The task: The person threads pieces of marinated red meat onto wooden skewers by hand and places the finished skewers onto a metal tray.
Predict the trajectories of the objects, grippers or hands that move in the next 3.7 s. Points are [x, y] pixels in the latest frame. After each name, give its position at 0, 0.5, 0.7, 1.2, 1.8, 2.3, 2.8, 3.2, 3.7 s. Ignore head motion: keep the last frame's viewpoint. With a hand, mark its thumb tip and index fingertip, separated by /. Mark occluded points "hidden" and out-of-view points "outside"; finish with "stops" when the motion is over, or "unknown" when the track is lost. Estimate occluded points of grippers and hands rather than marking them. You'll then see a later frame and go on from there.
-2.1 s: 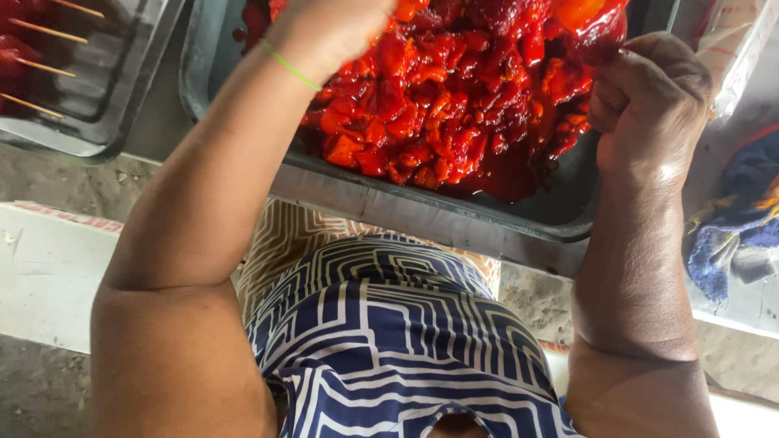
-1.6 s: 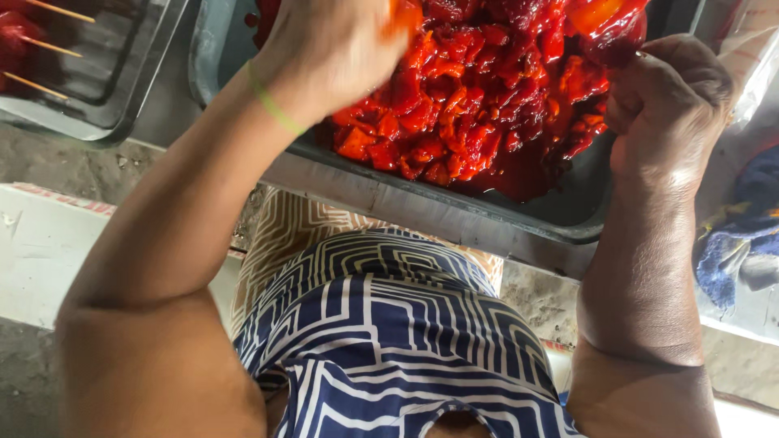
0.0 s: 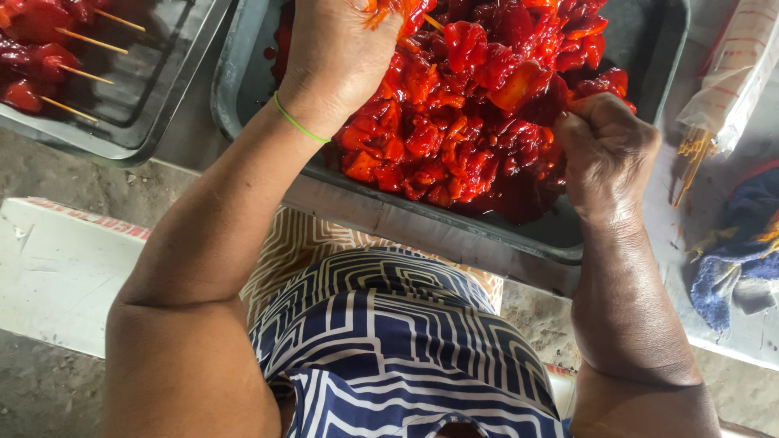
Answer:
wooden skewer loaded with red meat: [499, 71] [496, 69] [489, 70] [507, 57] [496, 56] [507, 53] [510, 52] [504, 56] [501, 60]
orange-red marinated meat chunk: hidden [407, 13] [409, 8] outside outside outside outside outside outside
right hand: [574, 126]/[567, 124] [565, 120]/[559, 123] [549, 116]/[541, 121] [558, 115]/[558, 117] [557, 115]/[550, 124] [559, 112]/[553, 118] [566, 114]/[559, 118] [555, 117]/[552, 118] [551, 122]/[546, 127]

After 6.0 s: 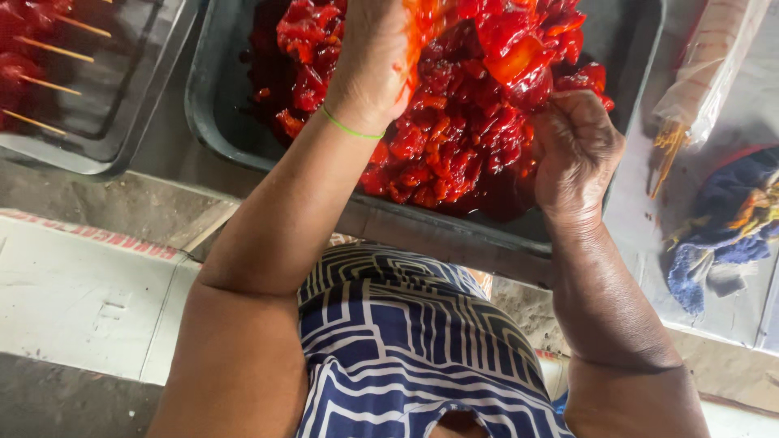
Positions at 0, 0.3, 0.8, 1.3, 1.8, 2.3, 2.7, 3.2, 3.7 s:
wooden skewer loaded with red meat: [505, 44] [497, 50] [510, 56] outside outside outside outside hidden hidden
orange-red marinated meat chunk: [469, 6] [466, 4] outside outside hidden hidden hidden hidden hidden
left hand: outside outside [470, 18]/outside [357, 52]/[352, 33] outside outside outside [204, 3]/outside [334, 45]/outside
right hand: [547, 116]/[546, 104] [543, 119]/[541, 111] [568, 118]/[571, 108] outside outside outside outside [508, 17]/outside [666, 148]/[659, 140]

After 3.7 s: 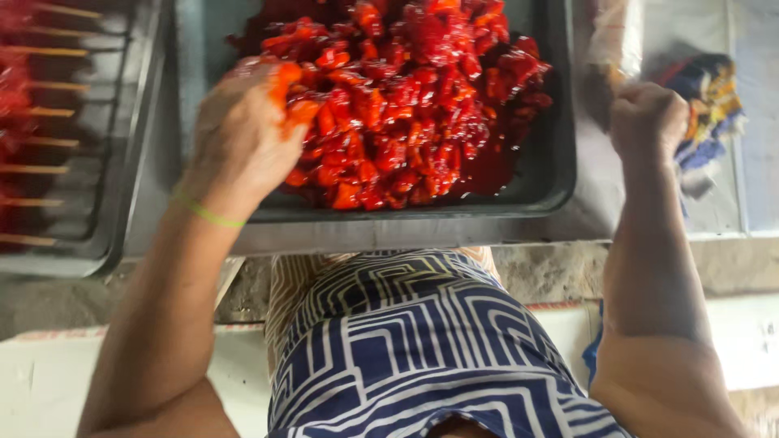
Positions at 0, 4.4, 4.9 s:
left hand: [307, 114]/[293, 72] [317, 111]/[310, 81] unknown
right hand: [627, 105]/[618, 100] [459, 63]/[449, 73] outside/[517, 36]

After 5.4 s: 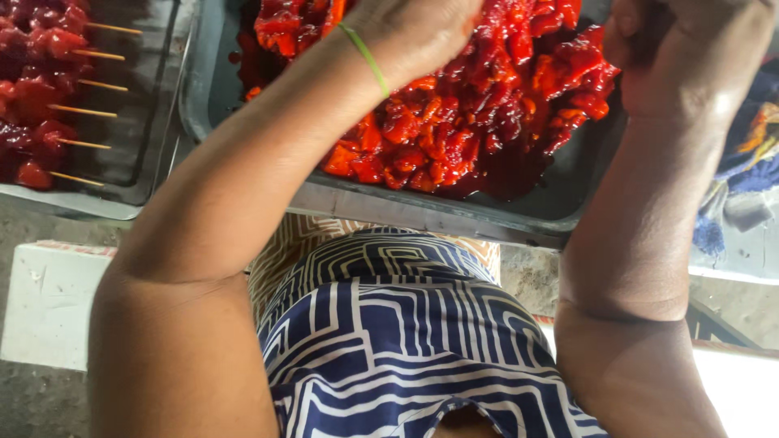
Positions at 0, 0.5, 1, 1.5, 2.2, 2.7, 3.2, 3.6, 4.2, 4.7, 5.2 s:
flat red marinated meat slice: hidden outside outside outside [364, 5] outside outside outside outside outside outside
left hand: [458, 23]/[466, 19] outside unknown
right hand: outside/[660, 3] outside [601, 2]/outside outside [592, 2]/[584, 4] [589, 8]/[581, 7] [549, 37]/[533, 32] [528, 56]/[521, 48] [533, 48]/[519, 41] [535, 49]/[525, 35] [536, 49]/[529, 36]

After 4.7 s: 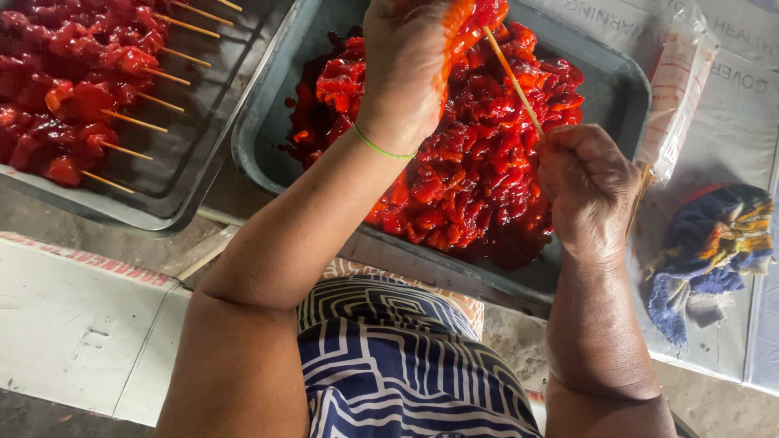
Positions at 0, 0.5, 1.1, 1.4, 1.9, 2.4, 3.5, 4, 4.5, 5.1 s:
thin wooden skewer: [506, 66] [507, 70] [505, 68] [505, 68] [509, 78] [496, 78] [504, 80] [499, 85] [512, 97] [507, 81]
flat red marinated meat slice: [484, 12] [465, 15] [488, 15] [490, 19] [507, 42] [471, 40] [494, 53] [495, 54] [518, 98] [514, 84]
left hand: outside outside outside/[468, 1] [464, 4]/[494, 9] [481, 16]/[514, 33] outside outside/[484, 11] [430, 6]/[462, 16] [498, 44]/[521, 36] [414, 8]/[452, 15]
right hand: [554, 154]/[548, 142] [556, 154]/[551, 144] [547, 154]/[545, 144] [548, 152]/[544, 142] [548, 154]/[544, 144] [549, 157]/[539, 144] [543, 154]/[538, 147] [541, 155]/[533, 151] [538, 153]/[530, 144] [555, 153]/[550, 140]

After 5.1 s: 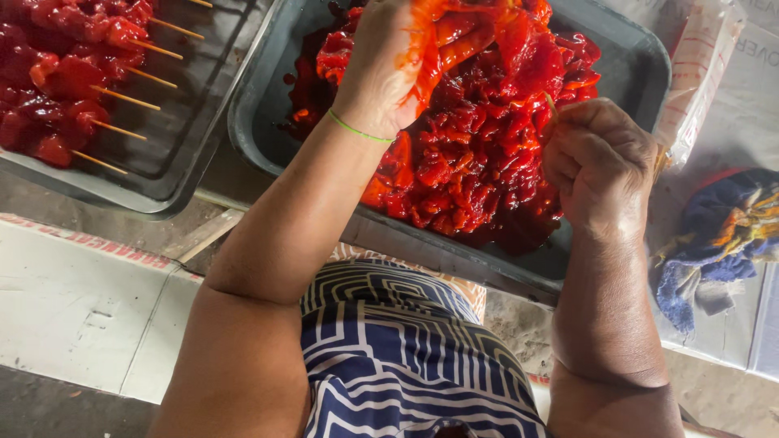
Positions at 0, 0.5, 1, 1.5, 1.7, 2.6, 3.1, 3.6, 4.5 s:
thin wooden skewer: [521, 55] [488, 61] [493, 64] [500, 62] [492, 63] [483, 76] [498, 68] [494, 62] [516, 61]
flat red marinated meat slice: [528, 58] [503, 78] [505, 80] [513, 77] [504, 78] [495, 92] [507, 80] [505, 75] [523, 70]
small red marinated meat chunk: hidden [446, 20] [451, 21] [463, 23] [455, 18] [482, 30] [506, 25] [479, 38] [522, 44]
left hand: outside outside [416, 2]/outside outside outside [430, 14]/outside [484, 7]/[514, 14] outside [514, 41]/[538, 26]
right hand: [568, 134]/[565, 121] [559, 142]/[546, 136] [556, 146]/[542, 132] [560, 140]/[546, 132] [559, 141]/[543, 132] [537, 149]/[529, 140] [542, 138]/[538, 131] [547, 139]/[541, 130] [557, 131]/[547, 124]

